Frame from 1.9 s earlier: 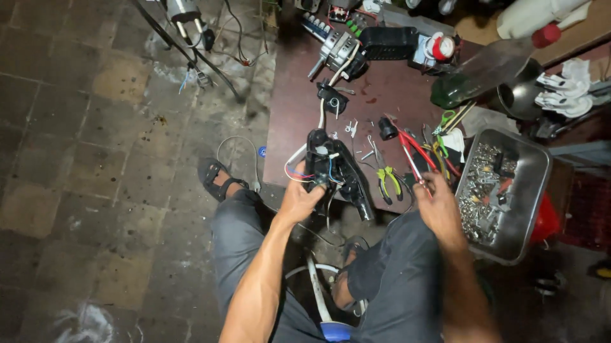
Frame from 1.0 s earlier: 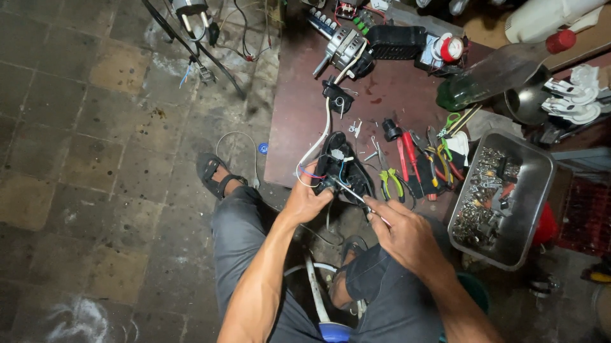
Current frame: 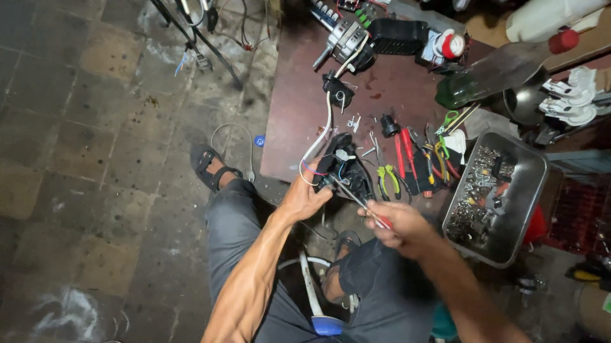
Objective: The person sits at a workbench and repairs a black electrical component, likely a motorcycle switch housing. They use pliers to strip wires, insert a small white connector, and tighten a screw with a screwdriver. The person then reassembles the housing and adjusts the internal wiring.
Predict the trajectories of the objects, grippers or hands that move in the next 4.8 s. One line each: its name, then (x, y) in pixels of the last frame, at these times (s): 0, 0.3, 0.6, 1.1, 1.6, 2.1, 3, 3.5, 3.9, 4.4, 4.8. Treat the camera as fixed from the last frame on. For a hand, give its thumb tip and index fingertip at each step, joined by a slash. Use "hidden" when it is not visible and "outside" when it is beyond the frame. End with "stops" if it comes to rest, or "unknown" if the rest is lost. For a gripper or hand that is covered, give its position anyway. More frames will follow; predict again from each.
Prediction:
left hand: (329, 189)/(329, 154) (328, 190)/(329, 158) (332, 197)/(333, 166) (331, 192)/(333, 162) (333, 195)/(334, 170) (336, 196)/(337, 174) (331, 197)/(333, 172) (336, 195)/(336, 169) (333, 197)/(333, 173) (331, 201)/(332, 180) (330, 200)/(333, 178)
right hand: (368, 205)/(365, 214) (364, 219)/(376, 214) (370, 204)/(364, 218) (368, 202)/(367, 216) (364, 218)/(378, 215) (368, 214)/(377, 200) (362, 204)/(364, 216) (362, 209)/(362, 208) (367, 219)/(379, 213) (368, 206)/(372, 218) (361, 211)/(367, 215)

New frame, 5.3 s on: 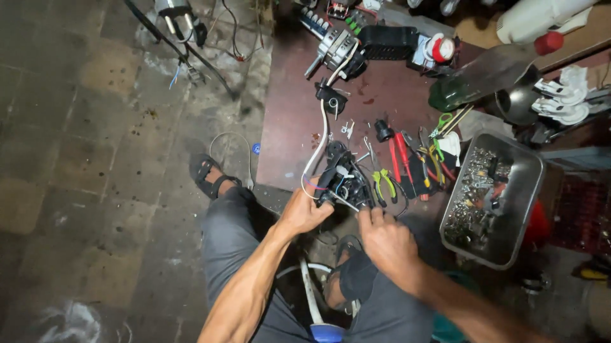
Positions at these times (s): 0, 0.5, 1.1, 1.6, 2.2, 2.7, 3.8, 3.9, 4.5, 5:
red-handled screwdriver: (358, 211) (350, 208) (343, 202) (401, 178) (395, 175) (406, 187) stops
black housing half with wiring: (330, 179) (332, 178) (330, 180) (322, 185) (319, 186) (313, 188) (318, 188) (319, 187) (325, 190) (324, 187)
left hand: (329, 203)/(330, 182) (329, 203)/(328, 183) (325, 202)/(326, 186) (328, 194)/(327, 175) (324, 187)/(323, 173) (304, 176)/(312, 173) (313, 179)/(319, 173) (316, 178)/(324, 175) (326, 183)/(328, 173) (317, 176)/(327, 177)
right hand: (368, 222)/(368, 214) (353, 211)/(358, 216) (344, 202)/(348, 215) (396, 181)/(401, 184) (394, 184)/(402, 185) (364, 181)/(348, 192) (367, 181)/(350, 192) (368, 182)/(350, 190) (358, 200)/(369, 180) (357, 193)/(357, 170)

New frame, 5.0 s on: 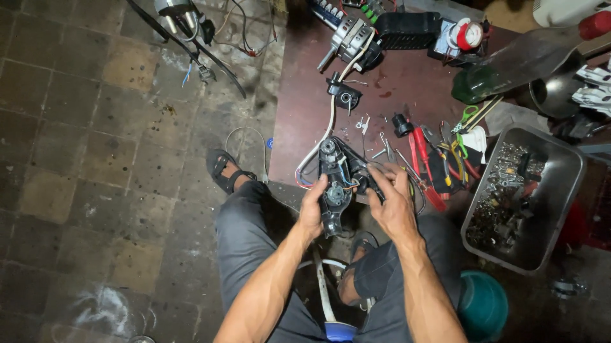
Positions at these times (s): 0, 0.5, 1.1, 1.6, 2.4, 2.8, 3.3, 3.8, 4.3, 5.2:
black housing half with wiring: (334, 187) (330, 188) (326, 185) (332, 187) (332, 187) (336, 186) (337, 183) (338, 182) (321, 187) (322, 190)
black housing cover with round hole: (365, 174) (360, 176) (361, 181) (354, 184) (356, 181) (358, 179) (361, 177) (358, 175) (354, 181) (367, 189)
left hand: (327, 175)/(337, 176) (315, 168)/(338, 173) (298, 165)/(336, 173) (308, 173)/(337, 166) (314, 177)/(334, 159) (337, 185)/(334, 163) (343, 187)/(341, 162) (341, 194)/(330, 157) (304, 181)/(326, 175) (329, 193)/(330, 176)
right hand: (369, 192)/(369, 169) (357, 202)/(364, 179) (359, 199)/(372, 183) (352, 207)/(358, 177) (347, 201)/(351, 185) (346, 199)/(349, 190) (364, 194)/(366, 181) (366, 191)/(367, 181) (369, 176)/(360, 190) (366, 217)/(361, 202)

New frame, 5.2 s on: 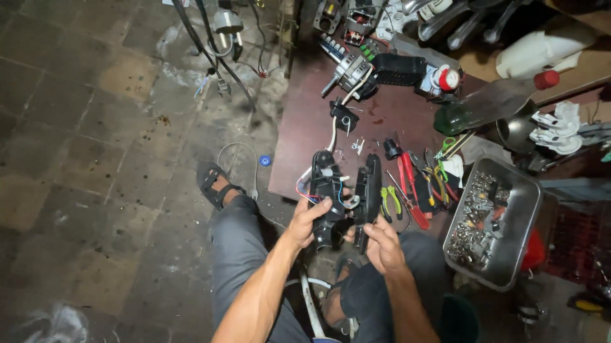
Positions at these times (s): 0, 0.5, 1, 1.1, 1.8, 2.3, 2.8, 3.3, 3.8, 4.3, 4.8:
black housing half with wiring: (327, 199) (326, 200) (326, 196) (324, 185) (322, 172) (337, 177) (319, 185) (320, 197) (329, 210) (332, 244) (327, 237)
black housing cover with round hole: (368, 201) (364, 196) (363, 199) (356, 199) (361, 185) (312, 179) (334, 191) (338, 193) (368, 203) (392, 232) (392, 219)
white sleeved motor cable: (332, 144) (332, 144) (332, 146) (329, 144) (332, 143) (333, 144) (333, 144) (333, 144) (331, 156) (340, 169) (339, 168)
gray power cord: (350, 203) (348, 197) hidden hidden hidden (351, 191) (357, 198) (360, 197) (349, 206) (363, 234) (356, 233)
left hand: (336, 201)/(336, 186) (324, 193)/(345, 190) (319, 183)/(326, 185) (327, 183)/(323, 183) (352, 221)/(342, 172) (337, 208)/(293, 184) (344, 217)/(319, 194) (317, 202)/(303, 203) (331, 220)/(329, 212) (342, 262)/(332, 243) (336, 262)/(325, 236)
right hand: (365, 227)/(360, 214) (363, 209)/(356, 204) (367, 207)/(363, 198) (367, 208)/(364, 198) (358, 204)/(355, 200) (370, 192)/(370, 183) (337, 213)/(343, 202) (348, 203)/(347, 205) (368, 206)/(361, 214) (383, 228)/(367, 225) (390, 222)/(389, 211)

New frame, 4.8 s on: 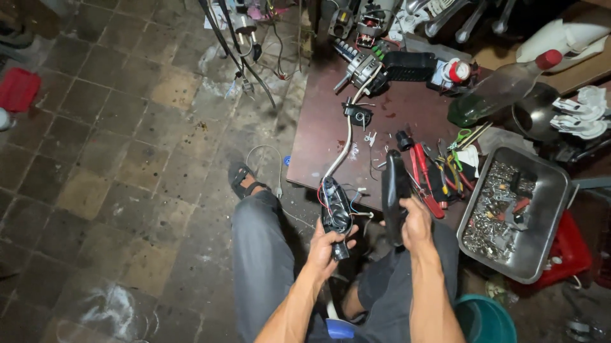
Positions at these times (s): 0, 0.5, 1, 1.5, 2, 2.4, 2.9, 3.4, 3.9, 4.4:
black housing half with wiring: (336, 216) (336, 214) (337, 213) (333, 211) (333, 207) (343, 214) stops
black housing cover with round hole: (394, 196) (397, 169) stops
white sleeved motor cable: (346, 152) (345, 150) (345, 149) (353, 148) (354, 146) (361, 150) (359, 149) (359, 150) (355, 150) (352, 149)
left hand: (344, 239)/(334, 215) (344, 238)/(335, 213) (344, 237)/(335, 212) (342, 233)/(333, 210) (337, 224)/(331, 201) (333, 200)/(344, 200) (344, 198)/(354, 199) (342, 199)/(353, 209) (345, 202)/(352, 208) (343, 198)/(348, 204)
right hand: (393, 200)/(393, 191) (401, 176)/(416, 168) (329, 170)/(340, 159) (326, 175)/(335, 159) (330, 182)/(339, 156) (348, 179)/(351, 163) (348, 184)/(362, 160) (345, 187)/(351, 167) (379, 176)/(378, 169) (370, 209)/(368, 195)

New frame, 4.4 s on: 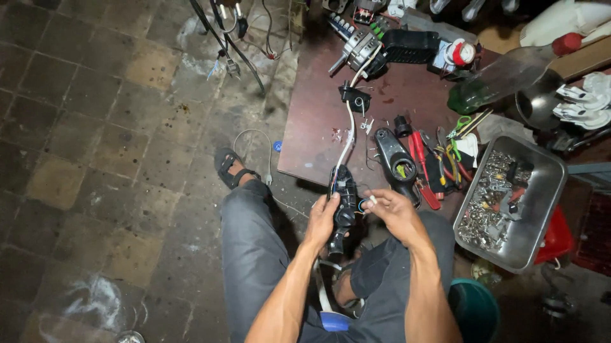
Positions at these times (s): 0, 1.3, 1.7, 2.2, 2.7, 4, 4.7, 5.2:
gray power cord: (368, 201) hidden hidden (357, 210) (364, 204) (373, 192) (379, 192) (370, 194)
right hand: (368, 205)/(366, 190) (352, 204)/(345, 197) (346, 201)/(340, 192) (368, 206)/(367, 188) (366, 215)/(367, 195) (369, 193)/(375, 190) (363, 196)/(379, 190) (353, 195)/(361, 190)

